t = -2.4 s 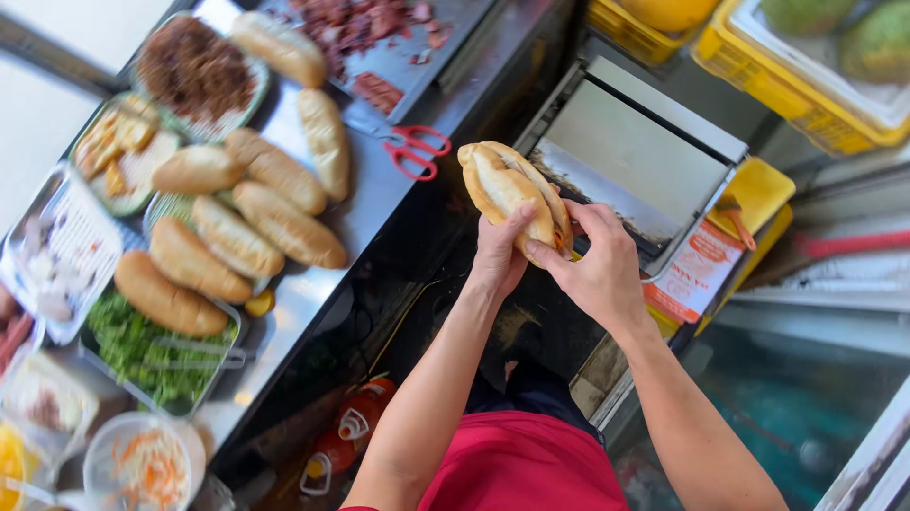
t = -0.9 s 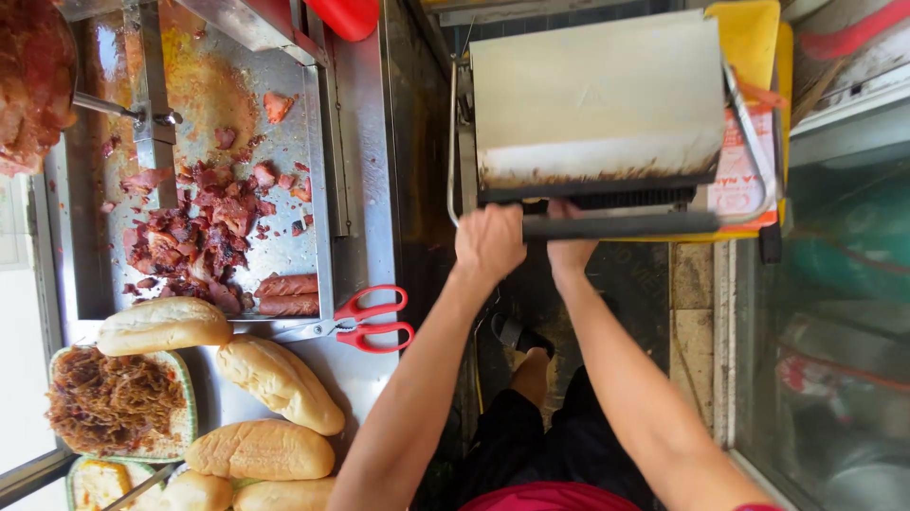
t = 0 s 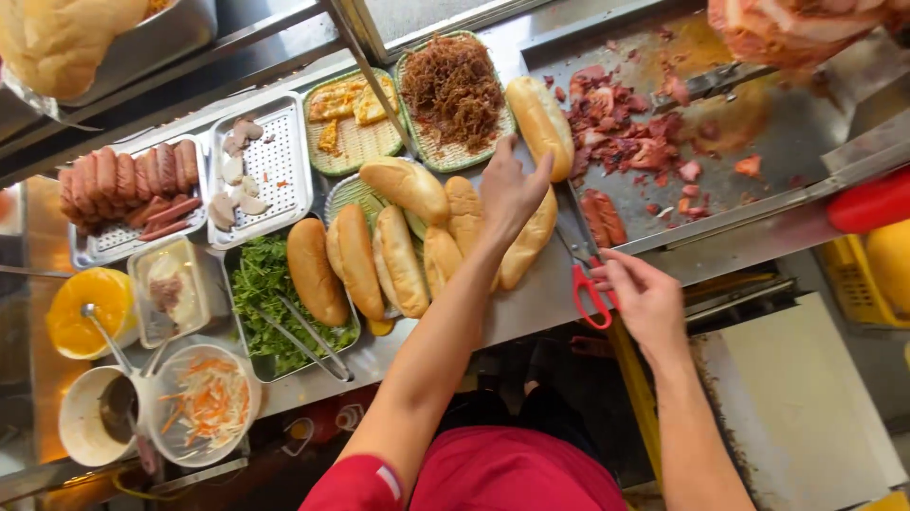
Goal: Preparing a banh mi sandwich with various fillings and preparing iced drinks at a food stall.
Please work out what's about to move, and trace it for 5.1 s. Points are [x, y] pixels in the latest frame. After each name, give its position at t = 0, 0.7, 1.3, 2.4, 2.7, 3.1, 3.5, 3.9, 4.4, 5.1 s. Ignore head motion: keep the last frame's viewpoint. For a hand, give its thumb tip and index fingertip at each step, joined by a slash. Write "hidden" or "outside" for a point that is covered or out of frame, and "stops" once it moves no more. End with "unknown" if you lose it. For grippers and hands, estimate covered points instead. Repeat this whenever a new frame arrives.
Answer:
split baguette sandwich: [540, 126] [468, 204] [381, 292] [297, 347] [307, 331] [293, 310] [224, 359] [257, 344] [293, 312] [317, 296]
metal tongs: [310, 341] [310, 341] hidden [357, 341] [168, 458] [193, 454] [246, 378] [184, 413] [151, 425] [290, 312]
bunch of green herbs: hidden hidden hidden hidden hidden [267, 322] [232, 355] [265, 342] [300, 312] hidden
bunch of leafy greens: hidden hidden hidden hidden hidden hidden hidden hidden [278, 306] [326, 299]
left hand: [550, 153]/[511, 135] [475, 222]/[456, 189] [376, 339]/[370, 313] [335, 367]/[276, 344] [358, 345]/[274, 334] [356, 326]/[259, 327] [292, 366]/[194, 376] [319, 358]/[223, 355] [352, 323]/[255, 322] [371, 312]/[282, 305]
right hand: [612, 264]/[603, 251] [511, 221]/[511, 188] [417, 287]/[411, 227] [460, 277]/[464, 254] [405, 333]/[407, 301] [396, 383]/[396, 340] [384, 334]/[376, 301] [381, 333]/[381, 301] [392, 334]/[395, 298] [457, 271]/[461, 231]

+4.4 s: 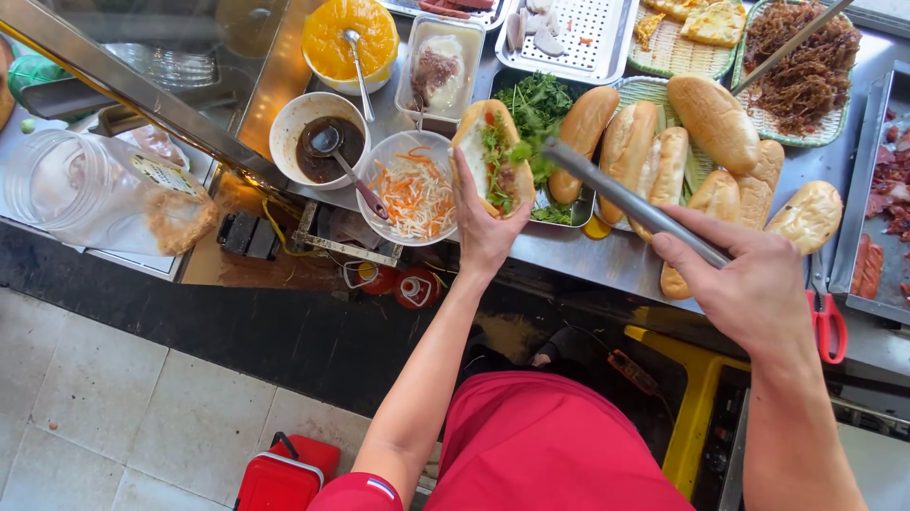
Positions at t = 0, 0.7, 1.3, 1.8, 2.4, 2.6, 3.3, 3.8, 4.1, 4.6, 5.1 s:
split baguette sandwich: [493, 159] [530, 157] [551, 162] [568, 160] [561, 157] [565, 159] [553, 143] [470, 85] [469, 67] [471, 55] [470, 46]
metal tongs: [633, 203] [736, 170] [840, 188] [830, 165] [710, 170] [693, 155] [690, 110] [564, 20] [537, 16] outside outside
pale baguette: [664, 173] [664, 173] [718, 140] [785, 167] stops
plump golden baguette: [712, 124] [712, 124] [712, 124] [716, 94] [694, 121] stops
bunch of leafy greens: [532, 146] [531, 165] [551, 169] [569, 169] [562, 166] [566, 168] [554, 162] [472, 107] [471, 91] [475, 81] [474, 74]
cucumber slice: hidden hidden hidden [668, 128] [668, 128] [662, 142] [568, 128] [458, 60] [453, 41] [461, 38] [468, 33]
pork roll slice: hidden hidden hidden hidden hidden hidden hidden [523, 38] [476, 28] [467, 35] [467, 26]
left hand: [530, 203]/[451, 147] [567, 203]/[483, 146] [579, 210]/[506, 147] [594, 211]/[526, 144] [590, 203]/[521, 144] [595, 204]/[523, 145] [590, 190]/[509, 131] [504, 131]/[426, 69] [503, 111]/[426, 49] [504, 103]/[427, 40] [504, 90]/[428, 30]
right hand: [658, 239]/[671, 206] [732, 213]/[757, 176] [826, 232]/[846, 213] [801, 208]/[825, 183] [703, 198]/[707, 176] [680, 185]/[692, 160] [690, 160]/[706, 120] [590, 60]/[598, 39] [583, 81]/[596, 56] [596, 12]/outside [567, 32]/[576, 2]

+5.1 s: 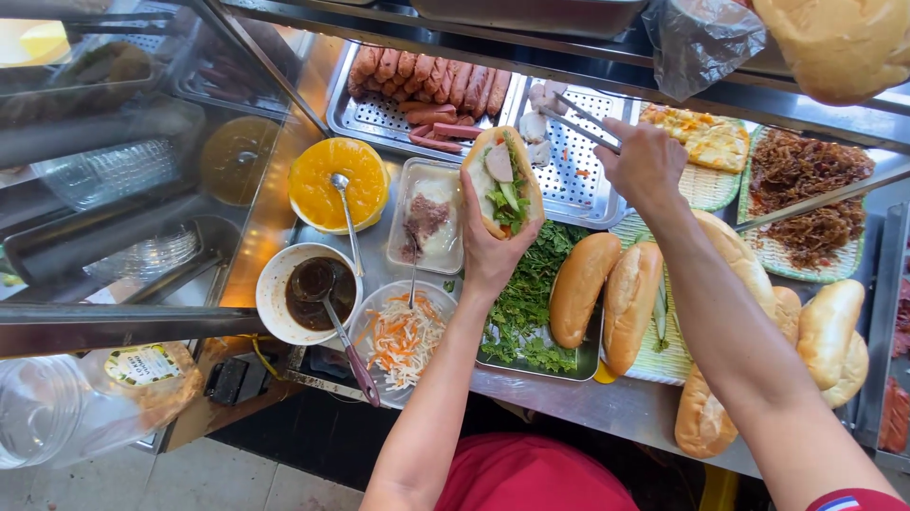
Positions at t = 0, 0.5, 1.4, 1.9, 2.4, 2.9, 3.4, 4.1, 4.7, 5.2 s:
split baguette sandwich: [502, 182] [497, 181] [492, 176] [493, 179] [393, 221] [363, 245] [199, 364] [264, 370] [363, 340] [342, 334]
metal tongs: [586, 122] [577, 190] [600, 134] [591, 220] [508, 142] [448, 295] [399, 354] [395, 380] [427, 444] [393, 412]
pork roll slice: [499, 163] [493, 157] [482, 150] [483, 155] [373, 195] hidden hidden hidden hidden hidden
pork roll slice: [552, 99] [502, 174] [494, 163] [497, 170] [390, 206] [371, 225] [192, 350] hidden hidden hidden
pork roll slice: hidden hidden [550, 117] [502, 202] [408, 246] [392, 275] [229, 382] [320, 368] [380, 359] [366, 356]
sausage strip: hidden hidden hidden hidden [450, 146] [340, 262] [181, 374] [280, 347] [346, 330] [328, 341]
clump of pickled carrot and daikon: hidden hidden hidden hidden hidden hidden [316, 381] [326, 407] [238, 452] [252, 402]
left hand: [537, 222]/[458, 168] [532, 225]/[458, 163] [532, 214]/[447, 169] [539, 215]/[446, 175] [453, 253]/[339, 225] [431, 282]/[306, 252] [262, 393]/[149, 372] [325, 399]/[221, 373] [411, 375]/[314, 324] [405, 371]/[288, 332]
right hand: [596, 152]/[604, 123] [618, 214]/[615, 186] [608, 158]/[617, 138] [626, 247]/[627, 213] [539, 159]/[529, 137] [490, 331]/[492, 282] [438, 379]/[438, 338] [436, 399]/[426, 372] [460, 494]/[469, 433] [432, 443]/[429, 404]

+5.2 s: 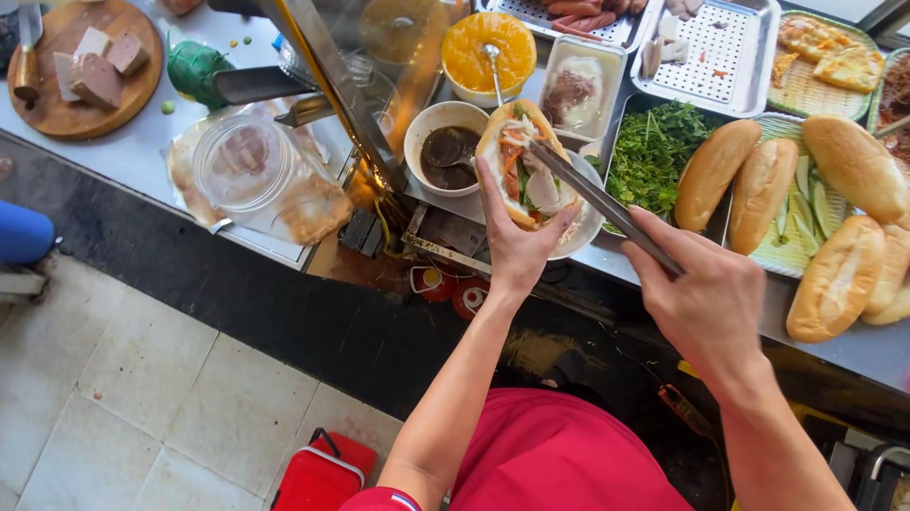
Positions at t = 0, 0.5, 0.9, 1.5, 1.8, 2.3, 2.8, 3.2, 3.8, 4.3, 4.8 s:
split baguette sandwich: [525, 165] [535, 179] [547, 193] [544, 225] [523, 193] [491, 192] [402, 260] [387, 261] [413, 193] [427, 174] [379, 229]
metal tongs: [603, 206] [606, 213] [640, 162] [572, 141] [557, 227] [643, 195] [649, 247] stops
sauce ladle: [466, 160] [466, 160] [466, 160] [466, 160] [466, 160] [466, 160] [466, 160] [457, 163] [524, 142] [523, 167] [463, 167]
clump of pickled carrot and daikon: [519, 139] [542, 192] [551, 202] [547, 234] [530, 195] [501, 199] [412, 266] [387, 267] [412, 200] [419, 182] [376, 243]
left hand: [574, 211]/[474, 157] [583, 237]/[479, 172] [594, 249]/[493, 180] [504, 216]/[529, 196] [474, 206]/[503, 175] [470, 216]/[479, 179] [402, 318]/[394, 256] [378, 314]/[373, 250] [403, 238]/[398, 179] [411, 220]/[400, 144] [321, 243]/[372, 215]
right hand: [626, 247]/[635, 206] [631, 252]/[643, 213] [641, 232]/[649, 201] [589, 195]/[579, 176] [588, 279]/[594, 242] [648, 247]/[673, 221] [510, 239]/[529, 196] [488, 179]/[484, 161] [604, 155]/[595, 144] [626, 208]/[619, 202] [530, 199]/[525, 185]

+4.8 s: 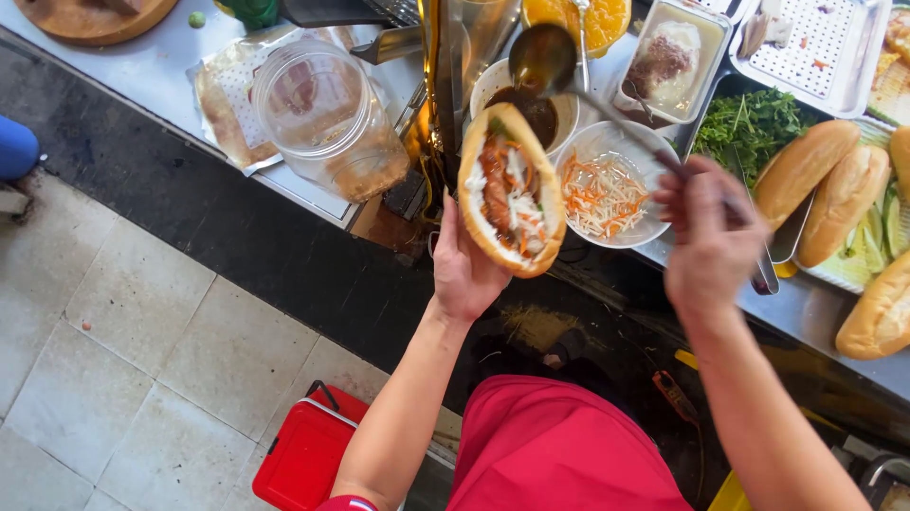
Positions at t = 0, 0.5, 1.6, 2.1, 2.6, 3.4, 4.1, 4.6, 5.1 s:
split baguette sandwich: [510, 189] [607, 225] outside outside outside hidden hidden hidden hidden
clump of pickled carrot and daikon: [523, 206] [615, 240] hidden hidden hidden hidden hidden hidden hidden
left hand: [449, 198]/[496, 172] [577, 231]/[594, 199] outside outside outside [799, 500]/[768, 488] [193, 466]/[191, 425] [177, 154]/[166, 139] outside
right hand: [702, 178]/[691, 160] [682, 230]/[665, 206] outside outside outside outside/[796, 494] [277, 341]/[277, 324] [359, 110]/[382, 112] [319, 115]/[339, 99]

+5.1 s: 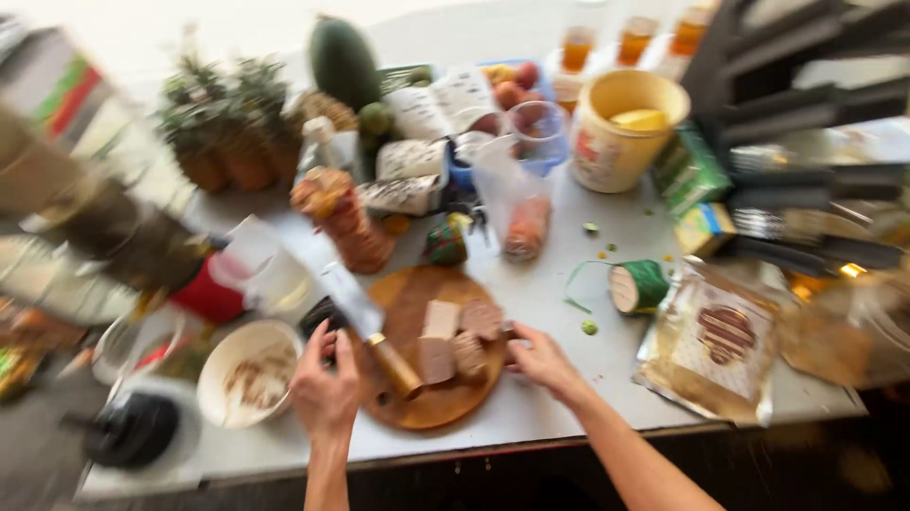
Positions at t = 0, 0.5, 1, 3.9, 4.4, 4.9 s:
left hand: [342, 337]/[326, 322] [543, 252]/[520, 209] [506, 313]/[489, 279] unknown
right hand: [512, 344]/[507, 325] [637, 58]/[645, 62] [626, 55]/[644, 1] unknown

